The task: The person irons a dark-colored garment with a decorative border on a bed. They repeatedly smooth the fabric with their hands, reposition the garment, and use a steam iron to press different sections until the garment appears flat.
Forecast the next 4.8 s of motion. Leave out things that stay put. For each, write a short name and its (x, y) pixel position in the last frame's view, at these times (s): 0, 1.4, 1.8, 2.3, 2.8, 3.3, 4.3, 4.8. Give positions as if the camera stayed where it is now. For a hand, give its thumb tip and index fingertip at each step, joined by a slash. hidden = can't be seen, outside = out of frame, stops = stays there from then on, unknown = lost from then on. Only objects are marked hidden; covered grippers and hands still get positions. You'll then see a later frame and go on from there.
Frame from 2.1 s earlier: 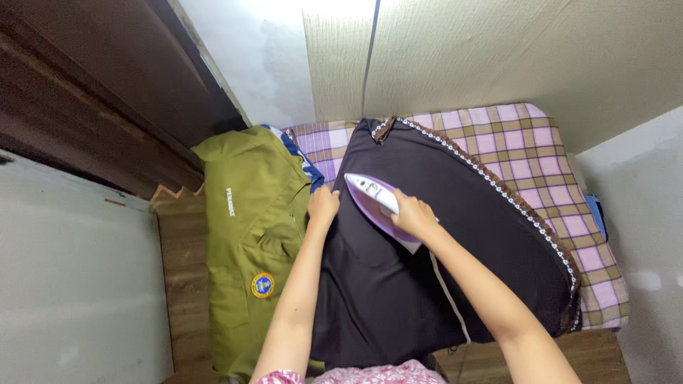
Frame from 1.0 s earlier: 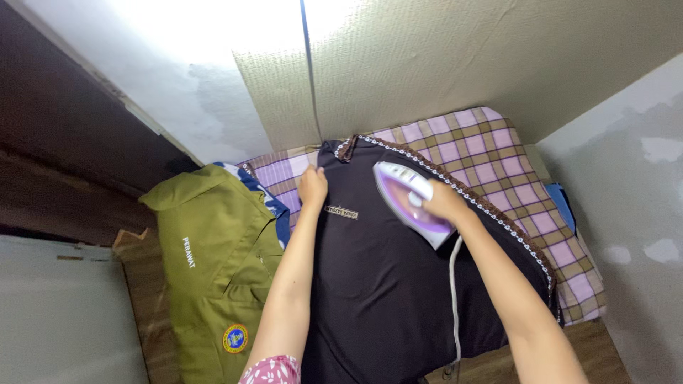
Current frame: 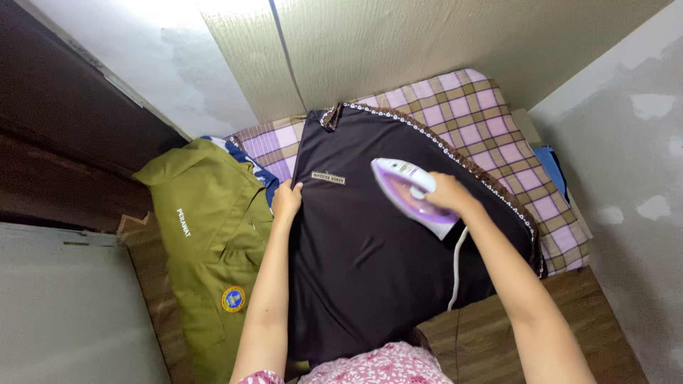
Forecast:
white and purple steam iron: (414, 196) (468, 232) (482, 201) (408, 157) (382, 165) (334, 160) (495, 134) (500, 130)
left hand: (300, 184)/(293, 183) (386, 202)/(383, 183) (379, 202)/(371, 183) (314, 149)/(298, 136) (303, 133)/(296, 133) (301, 183)/(290, 184) (293, 187)/(284, 190) (288, 198)/(279, 202)
right hand: (424, 194)/(425, 182) (482, 234)/(475, 220) (490, 200)/(488, 187) (419, 155)/(417, 144) (394, 164)/(387, 153) (346, 156)/(341, 145) (510, 135)/(519, 108) (470, 191)/(478, 184)

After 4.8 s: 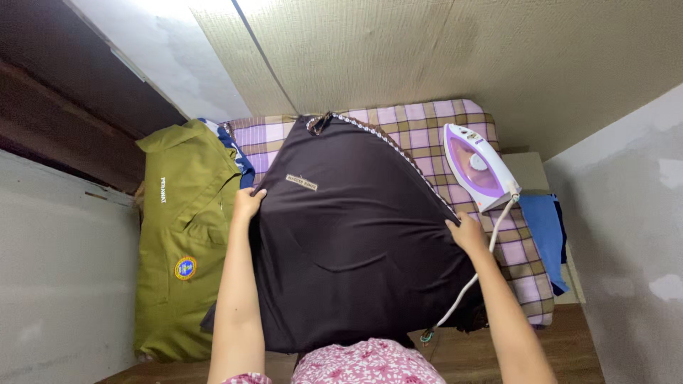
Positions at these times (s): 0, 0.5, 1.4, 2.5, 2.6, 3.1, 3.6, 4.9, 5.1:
white and purple steam iron: (478, 166) (478, 166) (478, 166) (479, 161) (478, 169) (350, 194) (324, 162) (315, 205) (315, 208)
dark garment with lace border: (357, 245) (358, 261) (358, 251) (372, 245) (372, 247) (373, 256) stops
left hand: (268, 190)/(261, 193) (322, 212)/(316, 206) (321, 137)/(314, 126) (298, 161)/(294, 163) (297, 158)/(293, 159) (308, 149)/(302, 151) (306, 168)/(298, 172) (292, 209)/(286, 213) (293, 211)/(288, 216)
right hand: (446, 221)/(457, 216) (404, 223)/(412, 206) (364, 167)/(367, 161) (480, 159)/(497, 144) (479, 163)/(492, 148) (353, 191)/(357, 160) (330, 159)/(332, 135) (323, 199)/(315, 173) (325, 202)/(316, 178)

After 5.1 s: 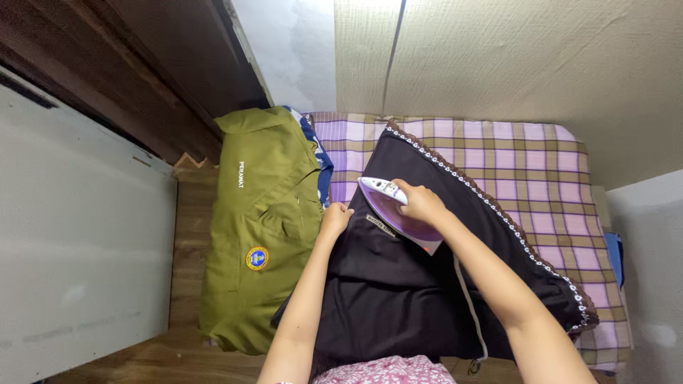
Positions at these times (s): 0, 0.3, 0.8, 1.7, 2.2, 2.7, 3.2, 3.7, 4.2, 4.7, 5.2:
white and purple steam iron: (398, 213) (403, 187) (427, 201) (449, 159) (421, 203) (442, 236) (410, 285) (414, 242) (541, 243) (679, 258) (669, 279)
dark garment with lace border: (429, 269) (425, 262) (427, 273) (427, 271) (421, 264) (422, 265) (424, 269) (427, 269) (420, 271) (470, 294) (477, 304)
left hand: (352, 211)/(345, 214) (349, 210)/(342, 213) (355, 209)/(344, 209) (381, 149)/(375, 152) (355, 210)/(348, 207) (340, 232)/(333, 232) (339, 231)/(332, 232) (339, 235)/(333, 237) (341, 232)/(333, 234) (470, 293)/(463, 275) (468, 290)/(462, 278)
right hand: (401, 208)/(394, 181) (405, 180)/(401, 158) (429, 197)/(429, 175) (443, 167)/(444, 154) (412, 201)/(411, 182) (425, 216)/(425, 197) (393, 241)/(396, 223) (414, 211)/(418, 196) (511, 218)/(520, 204) (563, 225)/(564, 204) (527, 251)/(538, 224)

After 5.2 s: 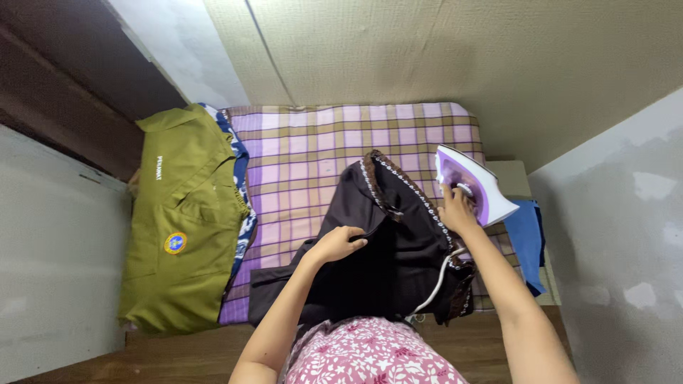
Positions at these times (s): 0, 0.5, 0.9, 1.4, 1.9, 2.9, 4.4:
white and purple steam iron: (472, 186) (479, 174) stops
dark garment with lace border: (376, 254) (360, 265) (354, 247) (343, 215) (286, 182) (338, 236) (314, 178)
left hand: (365, 242)/(363, 233) (326, 241)/(327, 220) (273, 220)/(285, 211) (233, 180)/(239, 167) (162, 103)/(168, 94) (305, 207)/(308, 193) (317, 208)/(292, 178)
right hand: (438, 210)/(443, 184) (365, 199)/(356, 193) (412, 163)/(406, 154) (440, 91)/(452, 83) (399, 96)/(391, 81) (402, 274)/(423, 270) (378, 230)/(379, 234)

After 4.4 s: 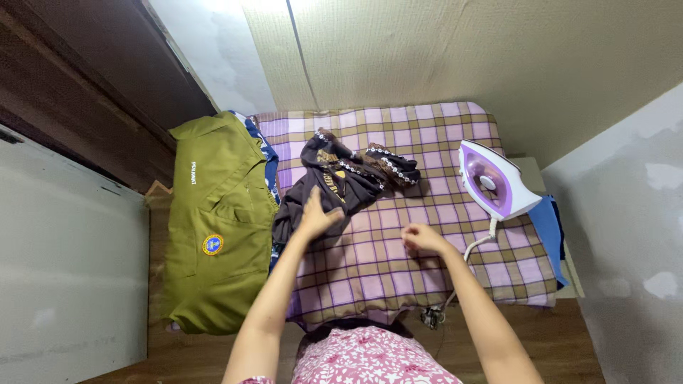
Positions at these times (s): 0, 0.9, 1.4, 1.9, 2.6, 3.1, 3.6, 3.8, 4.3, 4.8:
dark garment with lace border: (336, 185) (364, 150) (379, 143) (343, 218) (329, 193) (322, 185) (322, 185) (322, 191) (318, 193) (322, 187)
left hand: (340, 213)/(315, 185) (303, 169)/(305, 153) (171, 67)/(158, 62) (258, 131)/(252, 125) (242, 117)/(238, 117) (301, 130)/(297, 116) (345, 157)/(336, 138) (396, 209)/(391, 181) (414, 217)/(414, 180) (432, 186)/(439, 156)
right hand: (400, 234)/(400, 238) (423, 108)/(411, 91) (593, 57)/(605, 65) (413, 167)/(415, 164) (419, 138)/(419, 128) (375, 120)/(381, 104) (410, 146)/(417, 130) (414, 182)/(441, 169) (421, 149)/(444, 135) (436, 112)/(450, 105)

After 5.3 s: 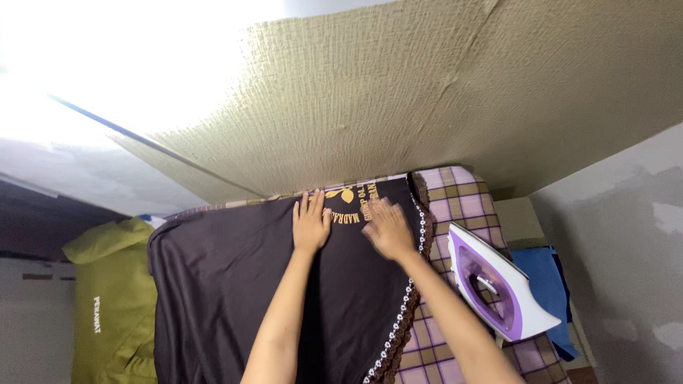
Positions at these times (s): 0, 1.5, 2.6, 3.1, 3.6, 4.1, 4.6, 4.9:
white and purple steam iron: (497, 286) (426, 309) (404, 272) (400, 264) (403, 230) (396, 232) (397, 246) (376, 278)
left hand: (329, 211)/(322, 191) (371, 376)/(378, 352) (340, 349)/(344, 336) (410, 242)/(396, 250) (414, 206)/(401, 219) (402, 209)/(395, 222) (401, 222)/(395, 233) (381, 254)/(374, 264)
right hand: (366, 228)/(371, 202) (428, 297)/(436, 287) (405, 256)/(421, 257) (406, 256)/(418, 250) (407, 220)/(418, 216) (398, 220)/(407, 213) (396, 233)/(406, 233) (378, 267)/(387, 266)

